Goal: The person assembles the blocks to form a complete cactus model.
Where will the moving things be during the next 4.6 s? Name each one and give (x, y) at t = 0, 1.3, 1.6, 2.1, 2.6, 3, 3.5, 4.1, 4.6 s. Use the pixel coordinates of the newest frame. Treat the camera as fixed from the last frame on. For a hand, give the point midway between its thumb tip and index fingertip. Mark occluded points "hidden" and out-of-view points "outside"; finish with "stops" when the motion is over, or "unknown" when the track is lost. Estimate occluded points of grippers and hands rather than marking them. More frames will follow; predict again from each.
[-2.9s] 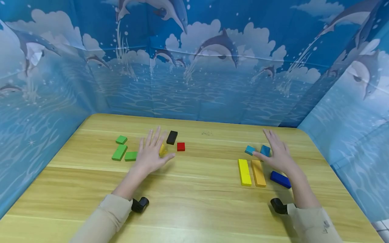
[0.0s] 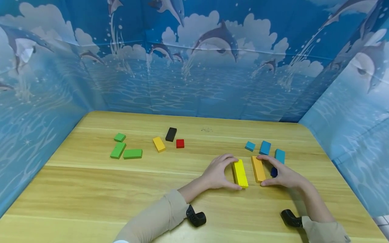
long yellow block: (240, 173) (209, 206) (209, 207) (209, 209) (209, 211) stops
long orange block: (258, 169) (258, 168) (258, 169) (251, 167) (218, 169) (210, 173) (209, 174) (209, 175) (209, 178)
left hand: (246, 174) (214, 208) (214, 209) (214, 212) (214, 213) (214, 215) (214, 214) (215, 202) (215, 197)
right hand: (264, 169) (264, 169) (263, 169) (257, 167) (223, 169) (215, 173) (214, 174) (215, 170) (214, 173)

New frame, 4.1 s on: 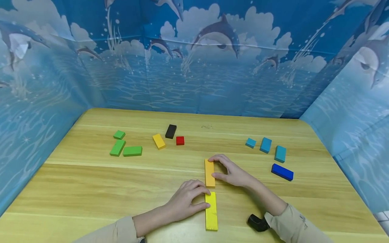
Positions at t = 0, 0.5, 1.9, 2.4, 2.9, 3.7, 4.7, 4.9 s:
small light blue square block: (250, 142) (250, 142) (250, 142) (250, 142) (250, 143) (243, 141) (208, 156) (208, 157)
left hand: (216, 200) (215, 195) (215, 190) stops
right hand: (216, 168) (215, 171) (227, 153) (257, 139) (258, 143) (250, 142) (215, 157) (215, 155)

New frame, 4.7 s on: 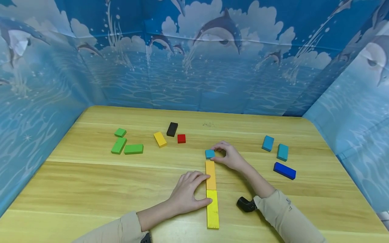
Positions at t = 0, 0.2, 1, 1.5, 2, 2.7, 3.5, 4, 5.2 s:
dark blue block: (284, 171) (284, 171) (284, 171) (284, 171) (284, 171) (284, 171) (284, 169) (284, 170) (227, 170)
right hand: (217, 155) (217, 153) (217, 155) (217, 155) (217, 154) (261, 150) (295, 170) (295, 172) (237, 171)

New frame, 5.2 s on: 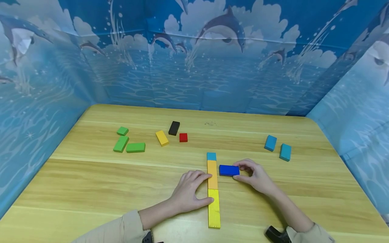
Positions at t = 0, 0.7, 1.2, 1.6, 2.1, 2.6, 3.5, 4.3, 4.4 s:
teal rectangular block: (286, 153) (286, 153) (286, 153) (286, 153) (286, 153) (285, 151) (266, 146) (233, 154) (233, 154)
right hand: (239, 171) (236, 171) (237, 170) (272, 150) (294, 149) (293, 151) (273, 147) (239, 153) (239, 154)

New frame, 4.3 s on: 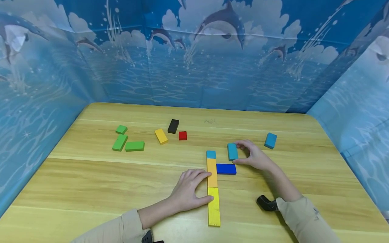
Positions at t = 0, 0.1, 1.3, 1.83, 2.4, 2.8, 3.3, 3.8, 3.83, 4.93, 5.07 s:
light blue rectangular block: (270, 140) (270, 140) (270, 140) (270, 140) (270, 140) (270, 141) (270, 140) (255, 137) (253, 136) (230, 139) (230, 139)
right hand: (239, 152) (239, 152) (239, 153) (242, 148) (277, 138) (278, 140) (278, 140) (262, 136) (260, 136) (237, 136) (237, 135)

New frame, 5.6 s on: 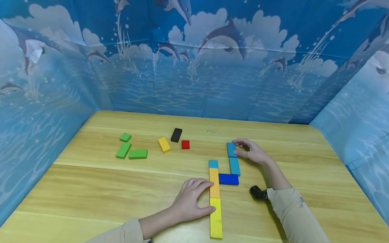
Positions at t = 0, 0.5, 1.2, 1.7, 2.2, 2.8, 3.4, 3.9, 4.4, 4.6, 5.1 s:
short yellow-orange block: (164, 144) (164, 144) (164, 144) (164, 144) (164, 144) (164, 144) (164, 144) (190, 140) (211, 145) (213, 147) (214, 148)
right hand: (239, 146) (240, 147) (242, 146) (242, 158) stops

